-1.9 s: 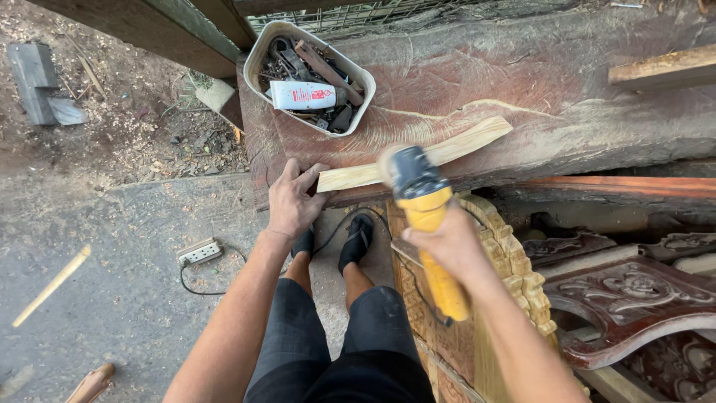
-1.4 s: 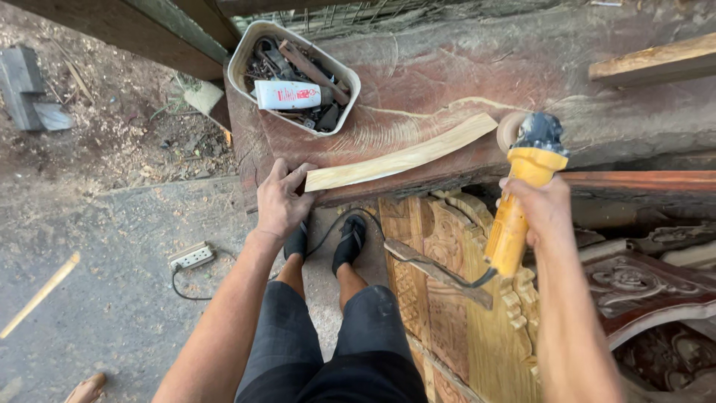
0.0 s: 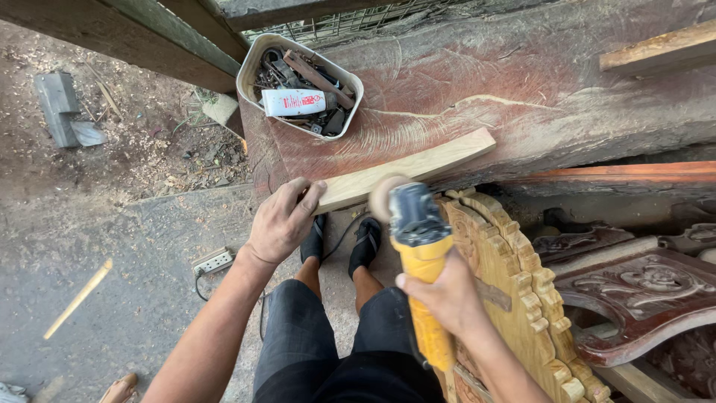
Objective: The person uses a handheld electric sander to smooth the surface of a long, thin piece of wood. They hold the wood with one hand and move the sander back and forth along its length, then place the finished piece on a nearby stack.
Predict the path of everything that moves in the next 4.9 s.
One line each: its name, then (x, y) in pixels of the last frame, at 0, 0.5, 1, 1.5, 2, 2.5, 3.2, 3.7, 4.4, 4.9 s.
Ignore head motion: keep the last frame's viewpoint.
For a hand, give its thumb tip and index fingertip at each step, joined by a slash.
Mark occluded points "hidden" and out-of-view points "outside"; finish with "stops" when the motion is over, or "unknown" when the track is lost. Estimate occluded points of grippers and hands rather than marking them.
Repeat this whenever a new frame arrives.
yellow electric sander: (425, 266) (520, 210) (479, 262) (420, 250) (464, 233) (463, 231) (478, 218) (490, 243) (485, 238) (470, 232)
left hand: (306, 205)/(321, 182) (305, 209)/(317, 183) (323, 191)/(315, 183) (325, 202)/(322, 172) (324, 203)/(323, 173) (321, 206)/(322, 176) (321, 206)/(320, 177) (348, 207)/(327, 168) (348, 201)/(347, 175) (353, 200)/(344, 174)
right hand: (401, 280)/(414, 246) (499, 205)/(513, 188) (455, 269)/(471, 245) (396, 259)/(417, 229) (439, 233)/(453, 212) (437, 232)/(447, 213) (453, 221)/(464, 201) (469, 242)/(482, 223) (460, 237)/(471, 217) (440, 234)/(453, 211)

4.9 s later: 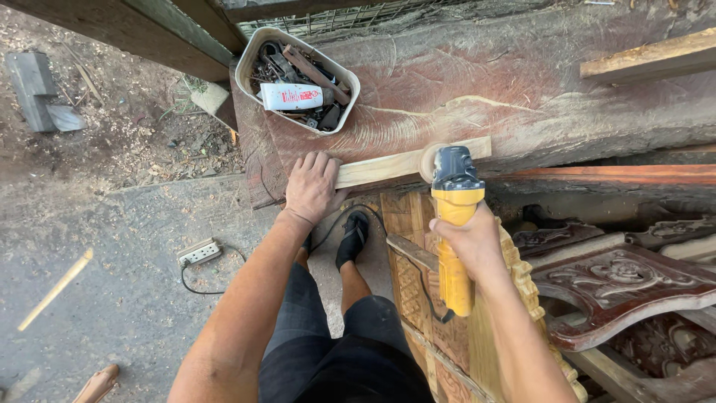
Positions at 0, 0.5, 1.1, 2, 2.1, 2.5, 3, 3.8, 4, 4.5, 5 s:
yellow electric sander: (456, 222) (472, 216) (472, 216) (441, 238) (432, 231) (486, 215) (488, 209) (459, 212) (495, 207) (459, 219) (464, 213)
curved pale wood strip: (403, 163) (404, 163) (406, 161) (384, 158) stops
left hand: (346, 192)/(337, 167) (341, 189)/(337, 164) (342, 186)/(338, 162) (374, 178)/(356, 151) (373, 175)/(357, 153) (369, 176)/(358, 152) (368, 174)/(356, 152) stops
right hand: (429, 224)/(441, 203) (453, 219)/(463, 203) (453, 216)/(460, 203) (421, 239)/(436, 217) (414, 234)/(433, 209) (468, 212)/(475, 200) (472, 205)/(472, 192) (442, 215)/(456, 189) (477, 203)/(483, 190) (440, 219)/(456, 193) (447, 216)/(461, 193)

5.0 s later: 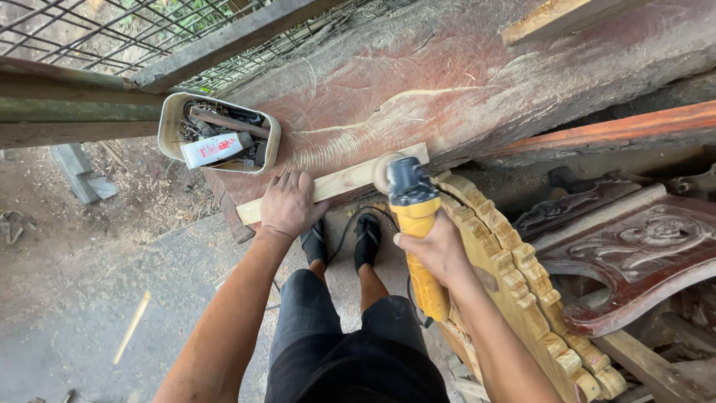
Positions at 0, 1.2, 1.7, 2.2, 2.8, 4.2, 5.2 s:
yellow electric sander: (418, 232) (451, 211) (451, 221) (360, 258) (345, 266) (345, 270) (321, 273)
curved pale wood strip: (336, 184) (334, 184) (338, 185) (326, 190) (323, 192) (317, 193) (317, 195)
left hand: (326, 206)/(305, 189) (327, 204)/(306, 187) (332, 205)/(311, 187) (280, 221)/(264, 195) (275, 221)/(264, 198) (261, 228)/(247, 206) (262, 226)/(245, 206)
right hand: (400, 238)/(412, 210) (433, 217)/(441, 196) (429, 220)/(441, 199) (342, 269)/(358, 232) (328, 274)/(338, 246) (327, 276)/(338, 250) (303, 282)/(315, 250)

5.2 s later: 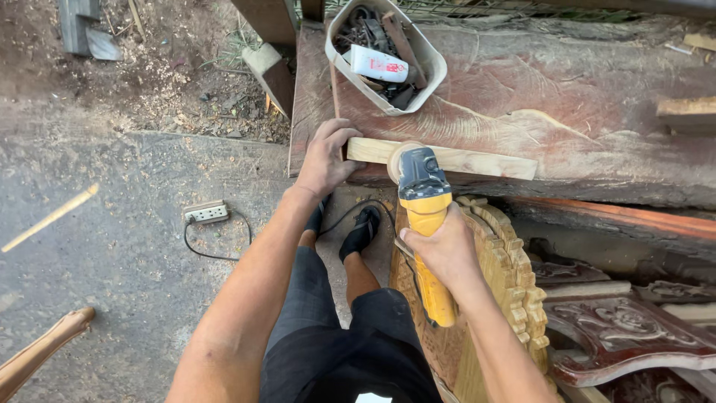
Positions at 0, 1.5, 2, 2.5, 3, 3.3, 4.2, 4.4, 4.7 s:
yellow electric sander: (427, 229) (445, 268) (531, 257) (491, 266) (499, 241) (560, 240) (436, 229) (484, 224) (546, 227)
curved pale wood strip: (440, 159) (452, 183) (450, 187) (448, 162) (446, 164) (447, 160) (438, 143) (432, 142) (436, 132)
left hand: (359, 166)/(358, 138) (355, 184)/(368, 169) (359, 181)/(371, 164) (371, 196)/(361, 171) (368, 196)/(359, 169) (368, 188)/(358, 167) (356, 179)/(352, 155) (352, 175)/(348, 152) (354, 167)/(347, 164)
right hand: (406, 232)/(426, 207) (422, 272)/(442, 245) (518, 251)/(524, 239) (469, 272)/(478, 242) (477, 242)/(489, 222) (546, 227)/(556, 217) (415, 235)/(433, 209) (465, 225)/(482, 206) (528, 215)/(547, 205)

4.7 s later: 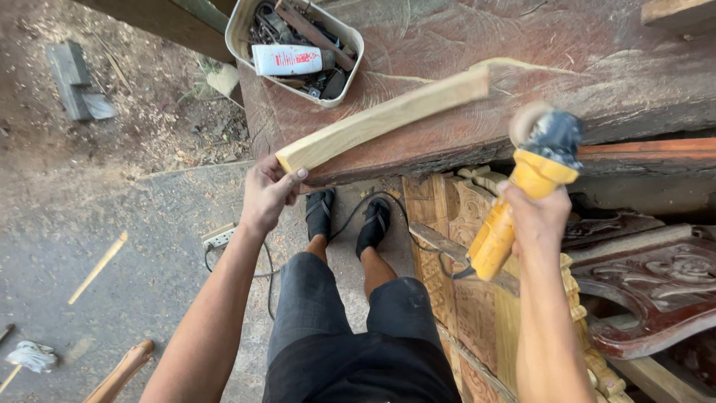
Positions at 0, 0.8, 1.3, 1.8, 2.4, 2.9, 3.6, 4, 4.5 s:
yellow electric sander: (526, 195) (512, 264) (494, 250) (412, 248) (416, 215) (473, 222) (401, 222) (490, 226) (390, 227)
curved pale wood strip: (384, 116) (415, 66) (333, 114) (327, 139) (320, 149) (329, 151) (346, 157) (342, 156) (341, 153)
left hand: (303, 171)/(301, 169) (458, 59)/(435, 28) (279, 161)/(256, 138) (273, 200)/(259, 171) (253, 200)/(243, 173) (249, 179)/(246, 162) (251, 176)/(257, 184) (262, 180)/(234, 157) (277, 192)/(267, 184)
right hand: (503, 186)/(524, 170) (492, 257)/(509, 244) (469, 252)/(486, 236) (388, 263)/(392, 236) (396, 223)/(402, 194) (452, 225)/(464, 205) (379, 228)/(397, 200) (464, 221)/(480, 203) (369, 237)/(391, 206)

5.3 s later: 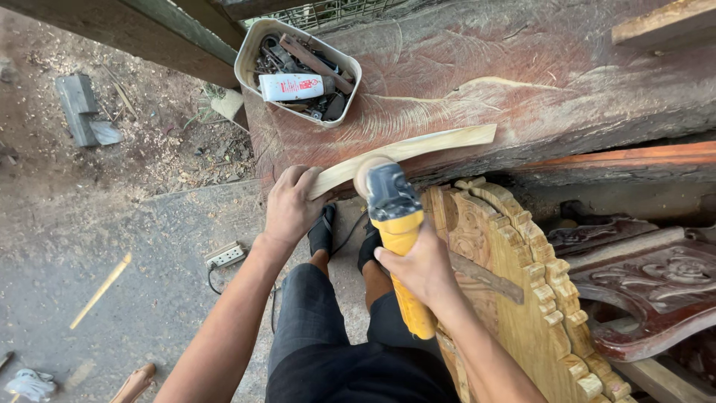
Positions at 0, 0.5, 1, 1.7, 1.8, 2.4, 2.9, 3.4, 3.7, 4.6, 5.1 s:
yellow electric sander: (402, 243) (476, 210) (400, 231) (507, 201) (515, 203) (384, 229) (530, 201) (398, 227) (418, 219) (483, 237) (428, 216)
left hand: (327, 196)/(319, 170) (323, 192)/(317, 169) (327, 194)/(323, 171) (327, 195)/(322, 172) (326, 196)/(321, 171) (317, 201)/(312, 174) (314, 199)/(312, 174) (326, 198)/(325, 174) (328, 199)/(325, 174) (333, 197)/(321, 166) (311, 196)/(310, 167)
right hand: (379, 253)/(397, 221) (454, 210)/(467, 188) (375, 236)/(390, 209) (487, 195)/(498, 179) (493, 194)/(505, 180) (362, 239)/(374, 207) (505, 192)/(520, 177) (377, 235)/(389, 200) (393, 225)/(404, 200) (458, 237)/(475, 216) (403, 224)/(414, 196)

